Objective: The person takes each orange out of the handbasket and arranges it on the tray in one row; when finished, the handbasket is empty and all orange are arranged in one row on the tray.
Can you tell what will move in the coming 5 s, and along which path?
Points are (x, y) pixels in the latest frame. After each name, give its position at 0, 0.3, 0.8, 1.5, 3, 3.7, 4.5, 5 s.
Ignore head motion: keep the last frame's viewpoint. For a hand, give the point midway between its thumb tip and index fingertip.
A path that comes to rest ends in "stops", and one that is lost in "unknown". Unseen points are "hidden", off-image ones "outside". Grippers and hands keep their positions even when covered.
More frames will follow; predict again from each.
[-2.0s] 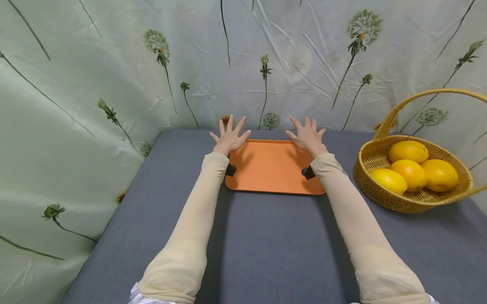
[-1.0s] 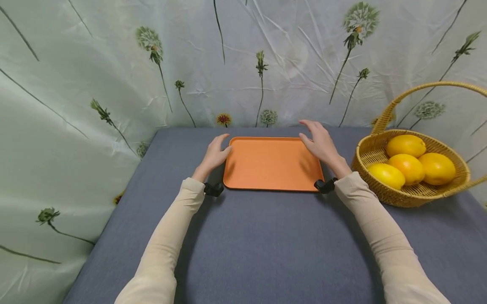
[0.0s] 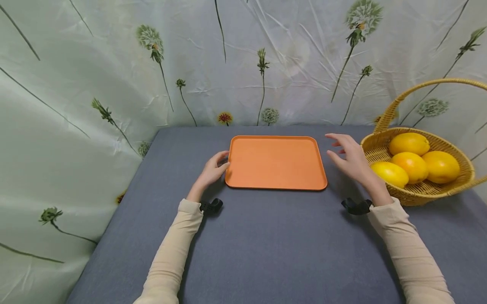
yellowish orange: (390, 176) (390, 176) (390, 176) (390, 176) (386, 170) (382, 159) (380, 146) (375, 142)
left hand: (226, 157) (227, 161) (227, 165) stops
right hand: (327, 144) (337, 146) (364, 145) (378, 152) (377, 165) (380, 151) (387, 136) (381, 133)

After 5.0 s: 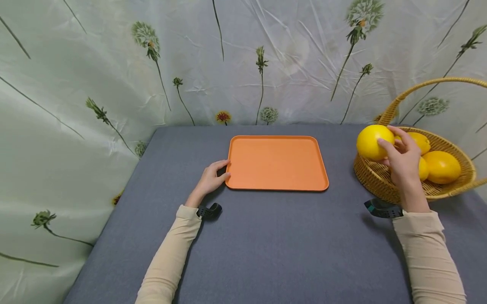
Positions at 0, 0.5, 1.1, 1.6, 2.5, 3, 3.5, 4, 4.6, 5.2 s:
yellowish orange: (376, 143) (359, 140) (331, 139) (298, 141) (270, 142) (271, 144) (254, 140) (245, 138) (239, 137) (237, 137)
right hand: (382, 133) (365, 131) (336, 129) (301, 130) (269, 132) (271, 133) (256, 131) (247, 128) (243, 130) (243, 133)

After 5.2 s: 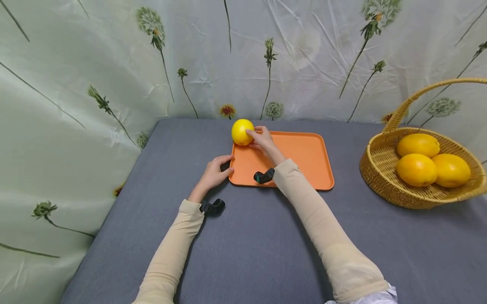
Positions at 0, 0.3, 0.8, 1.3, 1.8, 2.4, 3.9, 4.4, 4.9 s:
right hand: (249, 128) (255, 130) (270, 128) (291, 130) (317, 130) (352, 138) (428, 141) (427, 150) (409, 155)

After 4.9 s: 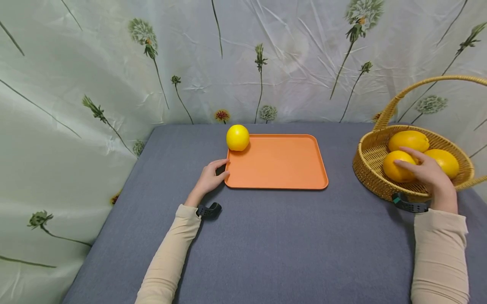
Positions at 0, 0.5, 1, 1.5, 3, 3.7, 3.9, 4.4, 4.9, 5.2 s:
deeper-colored orange: (400, 166) (398, 166) (396, 161) (394, 154) (367, 139) (341, 132) (333, 133) (317, 134) (304, 135) (297, 136)
right hand: (398, 152) (397, 152) (396, 147) (393, 141) (371, 127) (343, 121) (335, 121) (318, 122) (305, 122) (297, 123)

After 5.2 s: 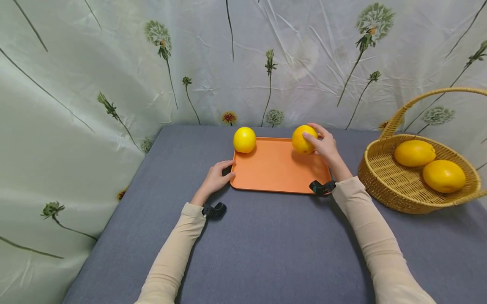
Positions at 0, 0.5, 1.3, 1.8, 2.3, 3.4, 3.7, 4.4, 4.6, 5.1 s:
deeper-colored orange: (305, 140) (294, 141) (293, 143) (279, 141) (271, 140) (266, 138) stops
right hand: (305, 127) (293, 129) (290, 132) (279, 131) (271, 131) stops

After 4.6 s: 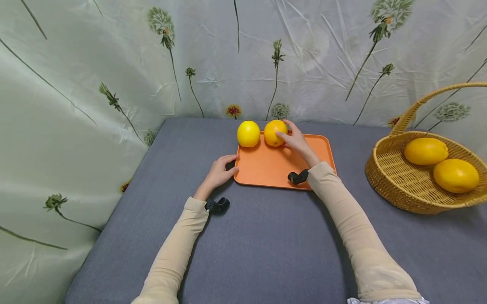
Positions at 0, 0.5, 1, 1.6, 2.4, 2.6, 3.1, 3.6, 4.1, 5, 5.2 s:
right hand: (278, 125) (275, 125) (275, 125) (283, 125) (303, 125) (309, 125) (325, 126) (346, 127) (381, 132) (449, 145) (457, 147)

